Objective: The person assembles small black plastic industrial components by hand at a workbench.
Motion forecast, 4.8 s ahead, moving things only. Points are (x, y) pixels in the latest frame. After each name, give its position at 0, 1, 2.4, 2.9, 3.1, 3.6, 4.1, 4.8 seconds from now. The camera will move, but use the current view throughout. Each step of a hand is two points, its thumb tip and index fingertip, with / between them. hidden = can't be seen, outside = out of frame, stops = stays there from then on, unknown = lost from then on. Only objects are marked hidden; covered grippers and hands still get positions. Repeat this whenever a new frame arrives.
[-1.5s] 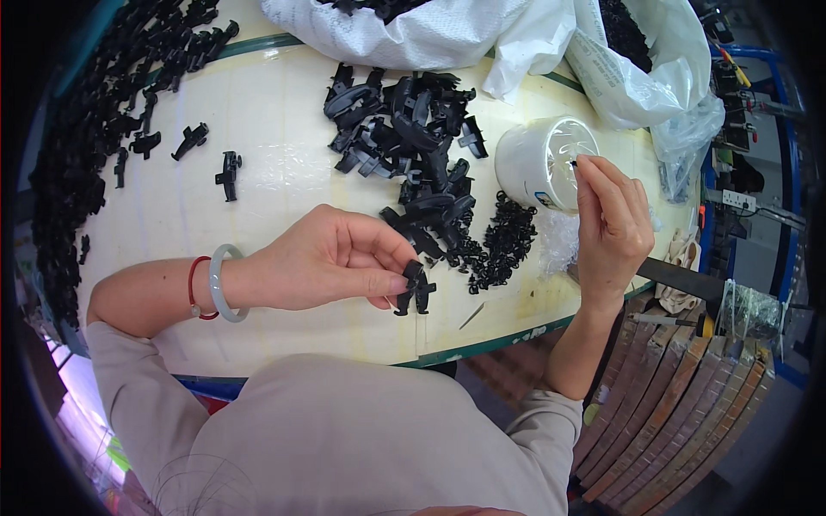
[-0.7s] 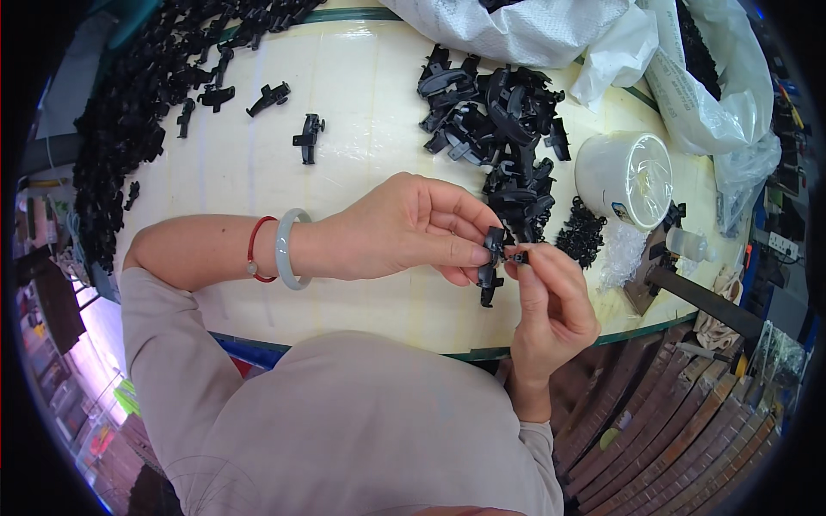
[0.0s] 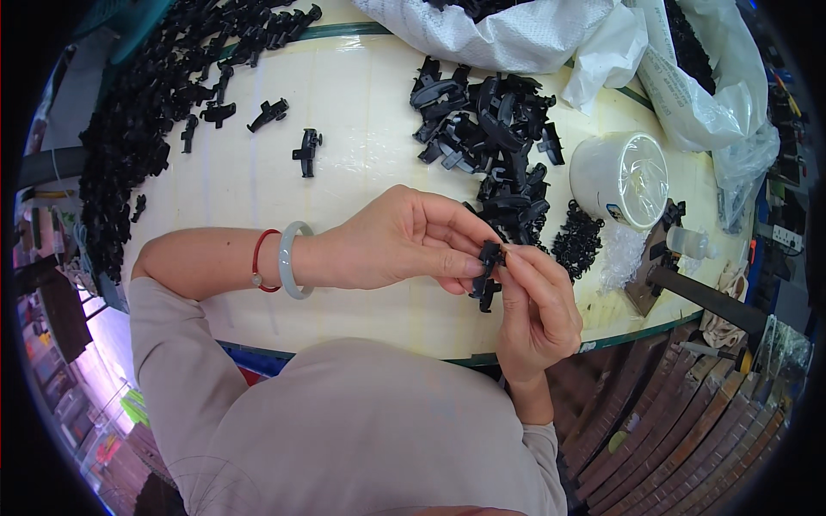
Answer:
black plastic clip: (487, 268) (347, 169) stops
black plastic clip: (307, 152) (317, 137) (303, 132) stops
black plastic clip: hidden (458, 236) (461, 274) (465, 277) (475, 273) (466, 275) (473, 271) (481, 267)
small black plastic pin: hidden hidden (571, 267) (555, 275) (535, 280) (649, 194) (648, 208) (506, 260)
left hand: (471, 263)/(493, 244) (321, 165)/(332, 129) (458, 275)/(483, 262) (464, 275)/(482, 262) (470, 267)/(488, 257) (464, 272)/(483, 261) (470, 266)/(486, 256) (474, 261)/(487, 246)
right hand: (500, 271)/(514, 252) (562, 264)/(571, 255) (570, 276)/(577, 259) (557, 288)/(559, 264) (533, 290)/(540, 275) (653, 209)/(661, 197) (649, 221)/(658, 206) (508, 268)/(518, 255)

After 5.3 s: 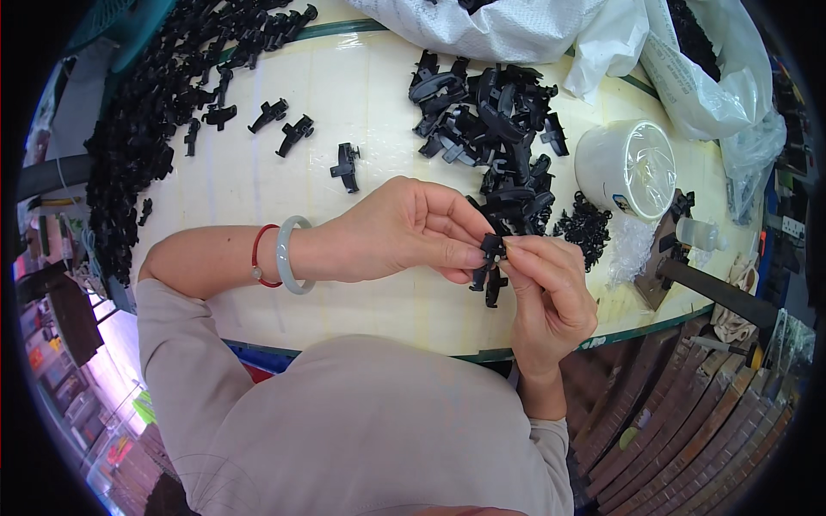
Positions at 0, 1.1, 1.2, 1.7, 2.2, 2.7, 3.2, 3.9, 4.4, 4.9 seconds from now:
black plastic clip: (346, 168) (343, 134) (308, 120) stops
black plastic clip: (487, 261) (383, 184) (360, 167) (346, 158) stops
black plastic clip: hidden (479, 217) (479, 217) (479, 217) (479, 217) (479, 217) (473, 236) (465, 260) (464, 257) (488, 259)
small black plastic pin: hidden (562, 215) (563, 217) (562, 279) (519, 280) (507, 276) (644, 223) (657, 217) (559, 263) (530, 267)
left hand: (477, 257)/(489, 244) (369, 188)/(374, 166) (348, 170)/(351, 147) (462, 271)/(487, 243) (479, 282)/(501, 270) (470, 273)/(493, 273) (463, 229)/(461, 207) (461, 244)/(481, 230) (469, 219)/(498, 219) (480, 255)/(502, 241)
right hand: (504, 263)/(515, 249) (568, 225)/(577, 218) (570, 226)/(577, 219) (573, 271)/(559, 266) (524, 284)/(519, 271) (513, 288)/(514, 269) (641, 236)/(657, 225) (659, 233)/(666, 215) (548, 278)/(567, 259) (524, 277)/(543, 263)

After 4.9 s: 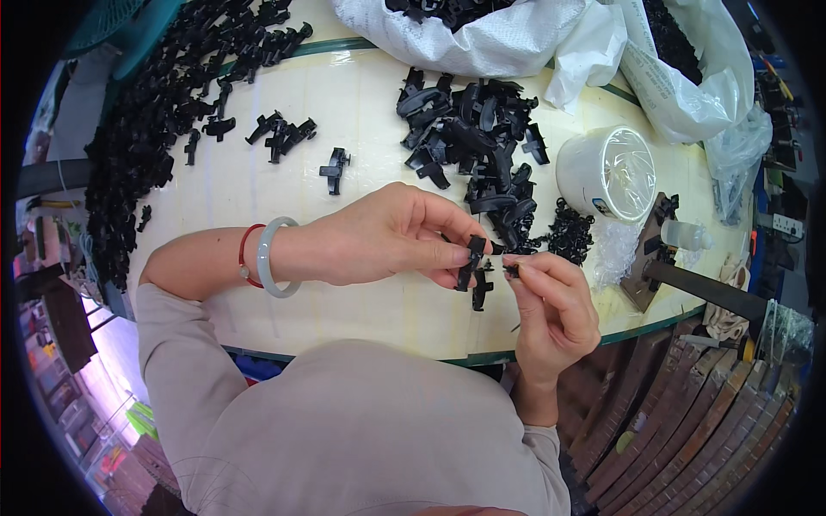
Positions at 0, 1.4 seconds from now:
black plastic clip: (471, 263) (452, 247)
small black plastic pin: (512, 270) (464, 232)
left hand: (463, 260)/(485, 246) (437, 249)/(456, 230)
right hand: (508, 280)/(525, 265) (553, 273)/(578, 254)

